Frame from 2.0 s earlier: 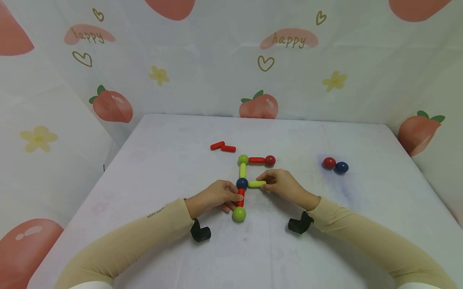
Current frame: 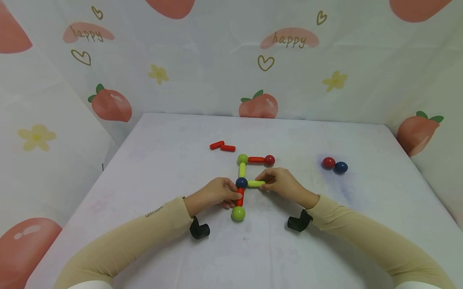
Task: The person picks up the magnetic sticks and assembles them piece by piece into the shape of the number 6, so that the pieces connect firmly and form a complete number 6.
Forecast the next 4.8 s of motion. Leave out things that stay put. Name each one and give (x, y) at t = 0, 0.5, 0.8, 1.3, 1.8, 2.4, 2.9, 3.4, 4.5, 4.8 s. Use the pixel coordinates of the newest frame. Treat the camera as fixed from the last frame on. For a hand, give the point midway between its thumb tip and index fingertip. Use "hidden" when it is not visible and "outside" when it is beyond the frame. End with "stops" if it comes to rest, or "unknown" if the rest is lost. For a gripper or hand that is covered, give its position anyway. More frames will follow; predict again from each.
left hand: (237, 195) (240, 182) stops
right hand: (256, 186) (256, 186) (257, 185) (256, 186) (261, 182) (295, 156) (330, 148) (340, 156) (336, 164) (336, 166)

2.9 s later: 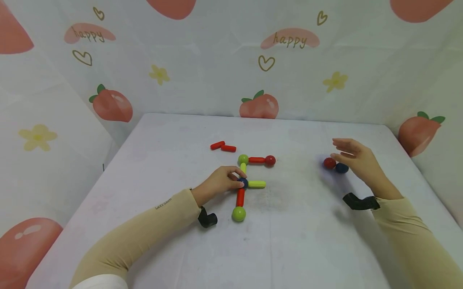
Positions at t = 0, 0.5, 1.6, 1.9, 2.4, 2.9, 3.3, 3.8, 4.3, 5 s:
blue magnetic ball: (341, 168) (341, 168) (341, 168) (342, 167) (345, 165) (343, 156) (330, 154) (311, 160) (292, 170) (279, 180)
right hand: (331, 148) (341, 156) (336, 165) (336, 167) (339, 163) (337, 154) (325, 152) (306, 159) (289, 171) (275, 181)

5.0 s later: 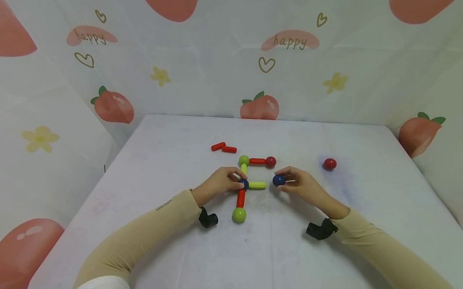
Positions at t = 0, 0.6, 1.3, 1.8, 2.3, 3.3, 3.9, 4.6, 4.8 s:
right hand: (276, 182) (272, 186) (270, 187) (270, 187) (270, 186) (270, 187) (269, 187) (269, 180) (267, 170)

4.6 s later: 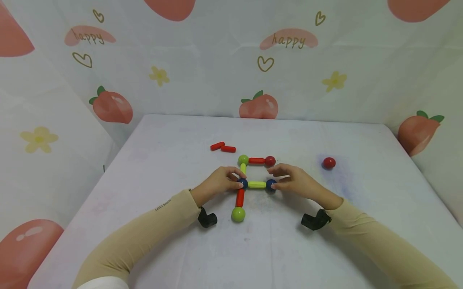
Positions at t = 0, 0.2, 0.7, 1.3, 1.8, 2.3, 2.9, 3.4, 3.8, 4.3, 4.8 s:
red magnetic stick: (229, 149) (229, 149) (229, 149) (229, 149) (229, 149) (228, 149) (229, 148) (230, 143) (236, 138) (247, 137) (258, 149)
right hand: (268, 179) (266, 169) (248, 139) (228, 132) (228, 145) (229, 149) (230, 149) (231, 142) (237, 138) (250, 137) (260, 150)

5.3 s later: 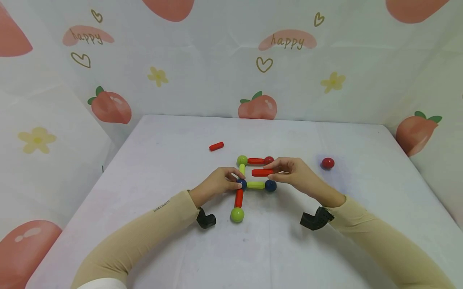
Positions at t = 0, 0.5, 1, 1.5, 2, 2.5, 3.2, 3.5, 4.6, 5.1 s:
red magnetic stick: (263, 173) (261, 196) (257, 210) (255, 213) stops
right hand: (265, 174) (264, 198) (260, 213) (258, 216) (258, 217) (258, 218) (258, 219) (258, 219) (258, 214) (259, 179)

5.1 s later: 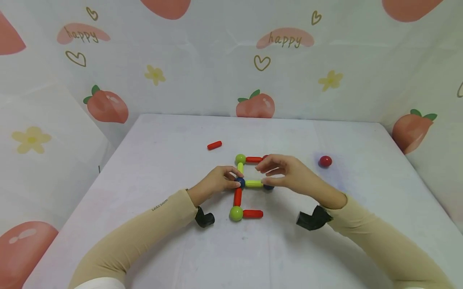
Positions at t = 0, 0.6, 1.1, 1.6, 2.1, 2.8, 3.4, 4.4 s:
red magnetic stick: (214, 145) (214, 145) (214, 145) (214, 145) (215, 150) (219, 157) (221, 149) (250, 149)
right hand: (258, 177) (230, 119) (215, 133) (214, 146) (215, 152) (220, 157) (220, 150) (248, 151)

